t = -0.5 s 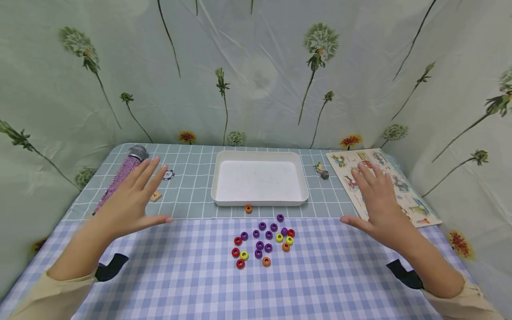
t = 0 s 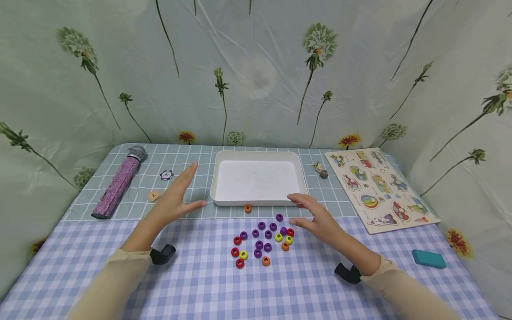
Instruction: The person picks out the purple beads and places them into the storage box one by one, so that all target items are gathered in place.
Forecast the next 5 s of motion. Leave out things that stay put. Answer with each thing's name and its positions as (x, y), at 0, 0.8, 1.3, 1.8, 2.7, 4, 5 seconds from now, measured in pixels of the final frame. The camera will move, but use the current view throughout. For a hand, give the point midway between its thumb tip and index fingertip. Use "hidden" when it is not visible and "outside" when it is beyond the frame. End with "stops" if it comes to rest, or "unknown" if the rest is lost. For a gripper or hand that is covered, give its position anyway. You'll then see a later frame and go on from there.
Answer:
purple bead: (279, 217) (278, 219) (271, 182) stops
purple bead: (283, 231) (283, 231) (283, 231) (283, 231) (283, 230) (275, 185) (277, 198)
left hand: (197, 185) (215, 186) stops
right hand: (288, 210) (275, 219) (268, 184) (263, 183) (279, 230) (272, 187) (269, 227)

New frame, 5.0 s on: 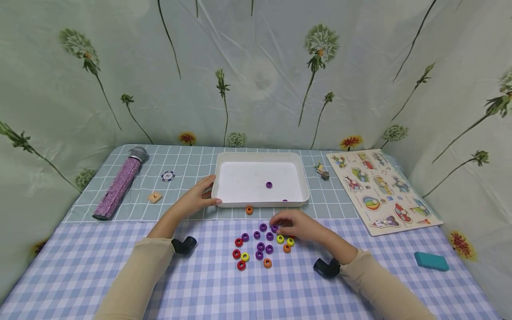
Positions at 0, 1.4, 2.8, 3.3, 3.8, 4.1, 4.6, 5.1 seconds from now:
purple bead: (274, 228) hidden hidden hidden hidden (281, 192) stops
purple bead: (263, 228) (263, 228) (272, 185) stops
purple bead: (270, 236) (270, 236) (270, 236) (270, 236) (270, 236) (270, 236) (269, 230) (273, 186)
right hand: (270, 229) (271, 185) (269, 186) (271, 184) (266, 202) (265, 231) (265, 232) (270, 189)

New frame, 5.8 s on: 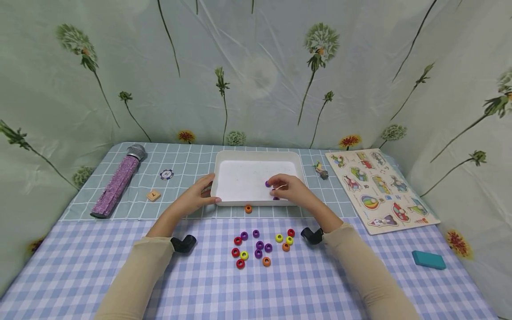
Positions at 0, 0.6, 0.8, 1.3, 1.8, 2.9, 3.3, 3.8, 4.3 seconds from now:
purple bead: (256, 234) (256, 234) (256, 234) (271, 187) (279, 187) stops
purple bead: (268, 248) (268, 248) (268, 248) (268, 248) (268, 248) (268, 248) (268, 246) (274, 185) (276, 181)
right hand: (267, 190) (252, 233) (252, 236) (268, 189) (273, 185) (264, 242) (264, 248) (272, 187) (273, 181)

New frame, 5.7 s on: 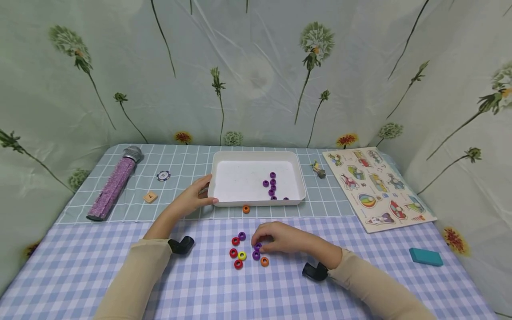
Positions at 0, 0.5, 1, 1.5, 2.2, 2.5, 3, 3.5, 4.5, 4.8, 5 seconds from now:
purple bead: (258, 246) (265, 194) (270, 186) stops
purple bead: (242, 236) (242, 236) (242, 236) (242, 236) (242, 236) (243, 233) (272, 185) (276, 186) stops
purple bead: (256, 255) (256, 255) (256, 255) (256, 255) (256, 255) (256, 255) (256, 255) (256, 255) (256, 255) (256, 255) (256, 243)
right hand: (253, 251) (262, 195) (267, 185) (262, 186) (238, 240) (239, 234) (269, 186) (273, 186) (249, 255) (250, 259) (252, 246)

